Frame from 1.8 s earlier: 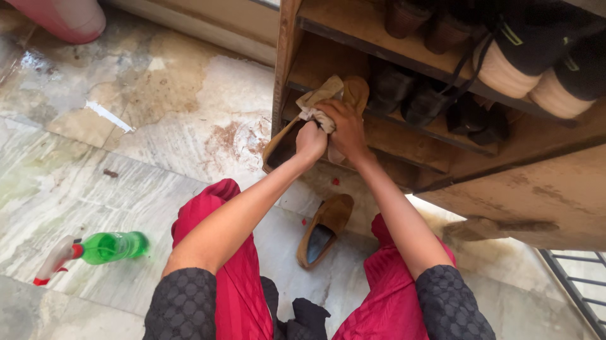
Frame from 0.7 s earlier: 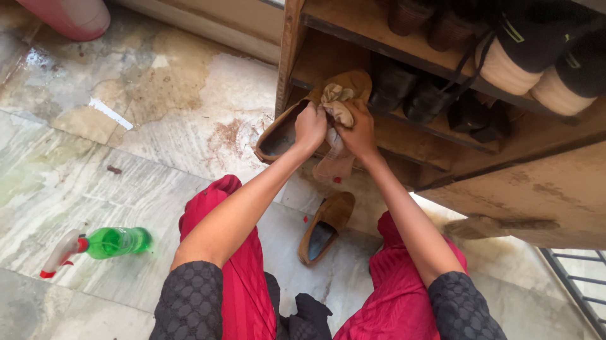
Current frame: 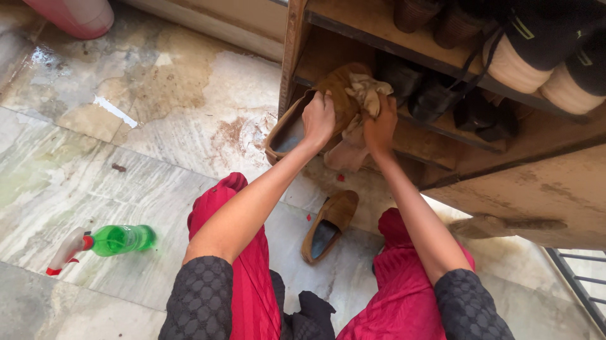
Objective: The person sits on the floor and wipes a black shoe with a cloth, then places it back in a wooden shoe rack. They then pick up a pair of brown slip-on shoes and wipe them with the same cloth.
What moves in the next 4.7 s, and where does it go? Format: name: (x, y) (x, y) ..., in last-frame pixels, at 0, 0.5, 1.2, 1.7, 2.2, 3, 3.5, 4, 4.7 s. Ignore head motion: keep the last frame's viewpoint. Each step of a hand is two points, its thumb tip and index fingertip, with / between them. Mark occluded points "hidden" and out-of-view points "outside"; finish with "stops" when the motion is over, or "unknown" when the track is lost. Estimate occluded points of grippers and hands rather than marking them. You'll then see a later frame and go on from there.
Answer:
brown suede loafer: (318, 111) (331, 101) (319, 108) (322, 104) (321, 104) (327, 96) (321, 108) (315, 109) (316, 114)
beige wiping cloth: (362, 109) (345, 159) (351, 112) (376, 89) (365, 93) (348, 116) (375, 85) (353, 105) (378, 89)
left hand: (328, 92)/(326, 102) (335, 95)/(329, 97) (333, 106)/(331, 106) (335, 93)/(325, 95) (323, 89)/(317, 94) (327, 86)/(324, 91) (333, 93)/(329, 100) (330, 89)/(326, 99) (335, 103)/(327, 102)
right hand: (365, 108)/(374, 91) (346, 135)/(353, 123) (351, 116)/(357, 102) (381, 96)/(394, 75) (369, 115)/(375, 85) (357, 120)/(363, 101) (364, 89)/(384, 78) (342, 136)/(342, 104) (377, 116)/(365, 87)

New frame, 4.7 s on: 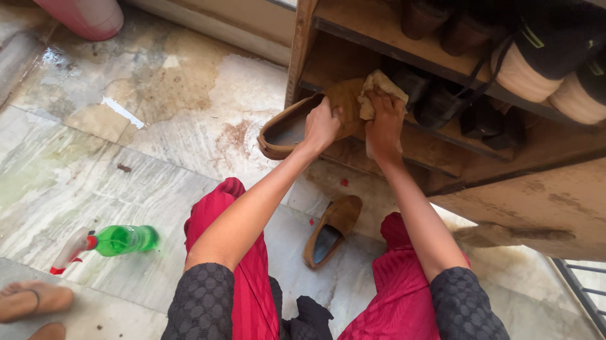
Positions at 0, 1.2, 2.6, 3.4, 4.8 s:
brown suede loafer: (318, 118) (318, 114) (340, 109) (346, 99) (335, 97)
beige wiping cloth: (381, 94) (367, 106) (356, 119) (355, 117) (341, 133)
left hand: (338, 108)/(330, 106) (332, 100)/(321, 94) (338, 101)/(337, 93) (346, 99)/(353, 92) (341, 91)/(344, 85)
right hand: (379, 120)/(368, 92) (356, 136)/(354, 103) (349, 152)/(345, 116) (350, 129)/(353, 102) (338, 146)/(339, 125)

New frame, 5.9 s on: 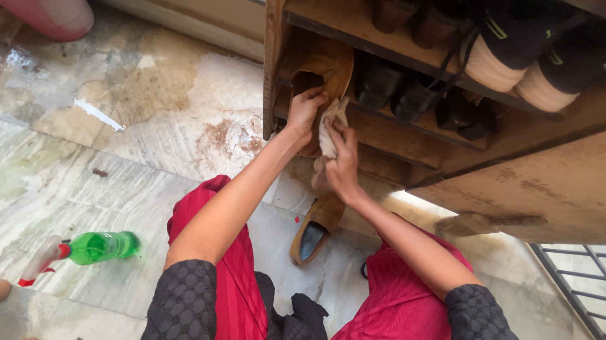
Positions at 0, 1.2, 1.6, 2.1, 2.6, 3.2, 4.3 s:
beige wiping cloth: (329, 130) (347, 130) (341, 136) (344, 116) (340, 131) (335, 146) (341, 142)
left hand: (326, 94)/(328, 89) (342, 110)/(337, 98) (332, 105)/(339, 99) (328, 101)/(330, 103) (333, 105)/(335, 105) (320, 126)/(318, 123) (308, 151)/(307, 149)
right hand: (328, 153)/(326, 121) (345, 132)/(352, 115) (338, 148)/(340, 125) (352, 127)/(346, 99) (344, 137)/(346, 111) (342, 116)/(346, 110) (350, 110)/(353, 107)

